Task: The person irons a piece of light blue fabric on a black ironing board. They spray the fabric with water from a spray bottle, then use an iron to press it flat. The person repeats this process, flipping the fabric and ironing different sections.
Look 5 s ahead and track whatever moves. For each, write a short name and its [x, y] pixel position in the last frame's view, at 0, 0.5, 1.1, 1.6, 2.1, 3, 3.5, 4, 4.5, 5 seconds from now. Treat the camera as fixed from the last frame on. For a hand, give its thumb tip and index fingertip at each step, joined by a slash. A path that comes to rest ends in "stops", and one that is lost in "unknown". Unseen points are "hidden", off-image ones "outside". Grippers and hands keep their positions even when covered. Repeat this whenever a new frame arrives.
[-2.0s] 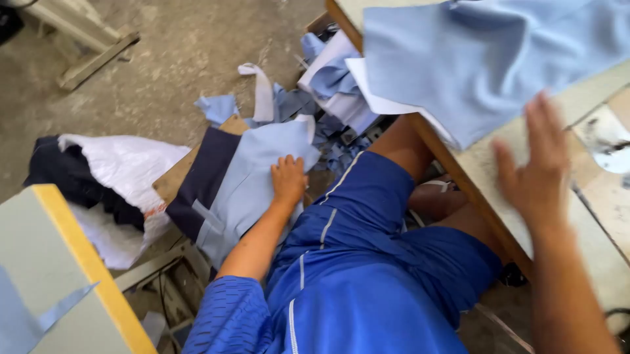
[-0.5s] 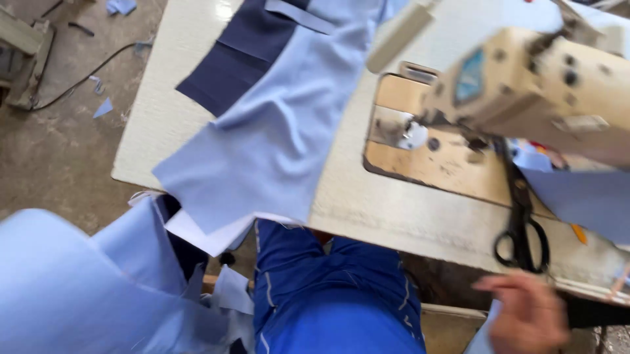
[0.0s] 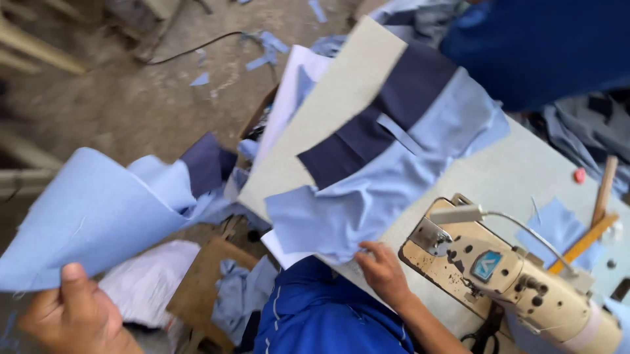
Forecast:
light blue and navy fabric panel: [123, 202] [59, 244] outside outside outside outside outside outside outside outside
light blue and navy fabric panel: [389, 148] [378, 130] [124, 119] outside outside outside outside outside outside outside
left hand: [69, 262]/[89, 289] outside outside outside outside outside outside outside outside outside
right hand: [359, 257]/[358, 255] [337, 114]/[324, 120] outside outside outside unknown

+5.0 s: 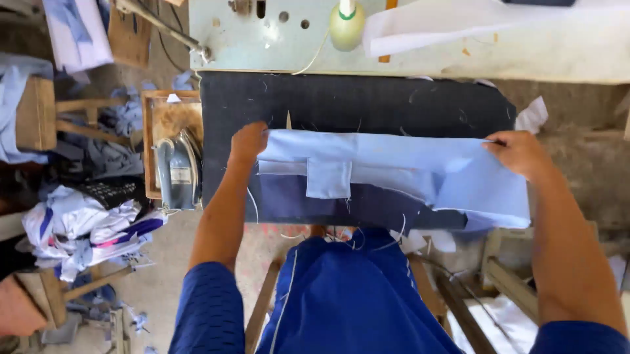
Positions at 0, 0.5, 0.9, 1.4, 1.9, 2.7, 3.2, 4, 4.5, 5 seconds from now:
light blue and navy fabric panel: [369, 177] [365, 171] [371, 171] [388, 175] [380, 177] [367, 168] [367, 168] [380, 172] [381, 172] [359, 177]
light blue and navy fabric panel: [487, 192] [501, 213] [410, 236] [353, 237] [346, 240] [383, 302] [417, 171] [461, 4] stops
black-handled scissors: [288, 121] [288, 121] [288, 121] [288, 121] [258, 153] [249, 60] [274, 45] stops
left hand: [265, 139]/[265, 142] [247, 154]/[246, 149] [270, 175]/[263, 172] [278, 167]/[274, 163] [263, 164]/[253, 157] [290, 52]/[287, 38] [280, 140]/[282, 131] [311, 191]/[305, 193] [279, 181]/[280, 177] [244, 139]/[245, 134]
right hand: [486, 152]/[484, 150] [519, 164]/[535, 161] [291, 210]/[298, 199] [321, 180]/[322, 169] [309, 184]/[310, 174] [469, 306]/[460, 296] unknown

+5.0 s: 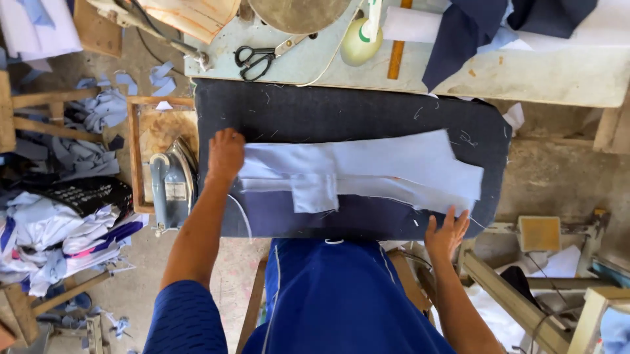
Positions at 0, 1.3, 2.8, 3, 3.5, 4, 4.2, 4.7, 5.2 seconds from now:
light blue and navy fabric panel: [354, 184] [346, 174] stops
spray bottle with green and white trigger: [361, 39] [361, 39] [254, 212] [253, 208] [282, 202] [298, 201] [302, 199] [314, 196] [334, 196]
left hand: [237, 143]/[238, 138] [234, 153]/[225, 133] [244, 221]/[240, 201] [245, 220]/[240, 199] [272, 214]/[269, 190] [289, 211]/[288, 186] [293, 209]/[293, 184] [308, 204]/[307, 181] [335, 204]/[329, 179]
right hand: [432, 216]/[457, 207] [339, 128]/[368, 102] [250, 164]/[252, 169] [252, 162]/[255, 165] [294, 160]/[293, 164] [319, 162]/[316, 167] [324, 160]/[320, 168] [340, 158]/[336, 163] [361, 158]/[357, 165]

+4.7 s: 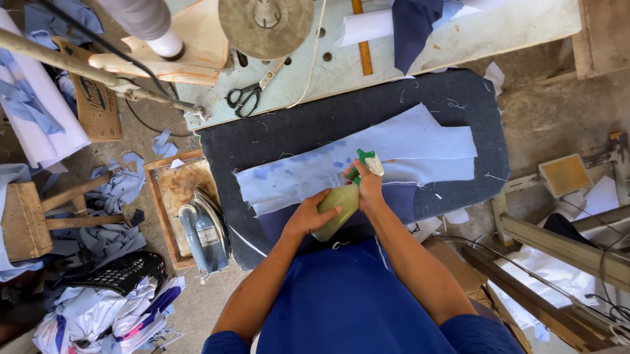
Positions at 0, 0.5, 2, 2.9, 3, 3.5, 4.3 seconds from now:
spray bottle with green and white trigger: [342, 202] [363, 194] [410, 175] [278, 234] [271, 234] [265, 231] [299, 219]
left hand: [340, 208]/[331, 189] [364, 200]/[350, 181] [411, 184]/[391, 167] [281, 239]/[267, 225] [273, 240]/[260, 226] [267, 236]/[257, 221] [299, 226]/[289, 209]
right hand: [354, 158]/[351, 165] [373, 152]/[372, 159] [417, 134]/[410, 143] [270, 185]/[273, 193] [263, 186]/[267, 193] [255, 182]/[260, 189] [299, 173]/[299, 177]

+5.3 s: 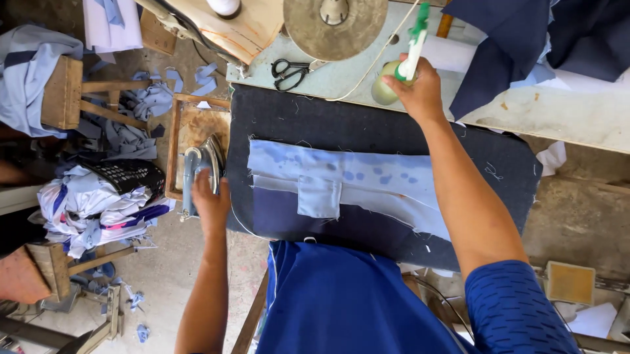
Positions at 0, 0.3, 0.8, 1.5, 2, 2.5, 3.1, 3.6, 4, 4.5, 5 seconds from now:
spray bottle with green and white trigger: [394, 81] [387, 84] [362, 72] [408, 98] [407, 72] [393, 66] stops
blue and steel clothes iron: [203, 177] [204, 179] [199, 178] [204, 175] [204, 175] [204, 175] [203, 174] [255, 148] [273, 151] [245, 150] [253, 150]
left hand: [224, 180]/[208, 168] [206, 163]/[184, 154] [203, 161]/[184, 147] [207, 161]/[189, 151] [207, 162]/[205, 143] [209, 158]/[199, 139] [197, 162]/[192, 156] [265, 161]/[268, 141] [287, 166]/[289, 140] [261, 164]/[261, 138] [267, 166]/[268, 142]
right hand: [387, 79]/[401, 59] [399, 100]/[430, 72] [367, 82]/[396, 55] [383, 109]/[419, 102] [382, 85]/[426, 72] [347, 175]/[378, 162] [304, 205]/[319, 183] [334, 177]/[345, 160] [358, 174]/[373, 156] [359, 175]/[375, 158] [301, 173]/[307, 151]

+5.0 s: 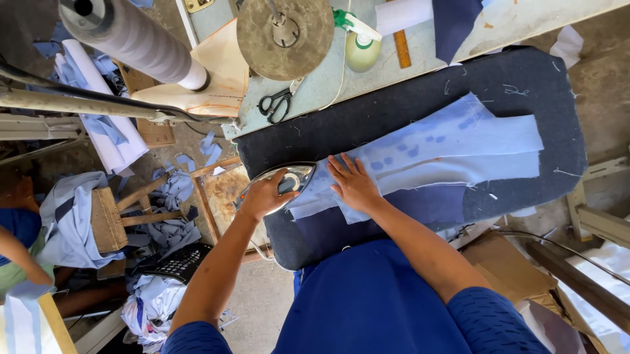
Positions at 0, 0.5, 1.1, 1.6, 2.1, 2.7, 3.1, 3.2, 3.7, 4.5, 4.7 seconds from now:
blue and steel clothes iron: [279, 187] [315, 165] [328, 156] [372, 137] [417, 118] [427, 119] [445, 108] [431, 118] [443, 113] [436, 109] [401, 130]
left hand: [298, 194]/[288, 173] [337, 178]/[330, 152] [354, 167]/[346, 141] [402, 146]/[392, 122] [454, 124]/[437, 101] [461, 124]/[444, 97] [480, 114]/[462, 88] [466, 124]/[448, 99] [481, 119]/[463, 95] [474, 111]/[457, 90] [436, 134]/[424, 113]
right hand: [331, 185]/[326, 163] [388, 154]/[395, 131] [404, 150]/[410, 124] [437, 136]/[445, 108] [462, 129]/[474, 101] [493, 130]/[509, 102] [495, 128]/[513, 99] [493, 129]/[510, 101] stops

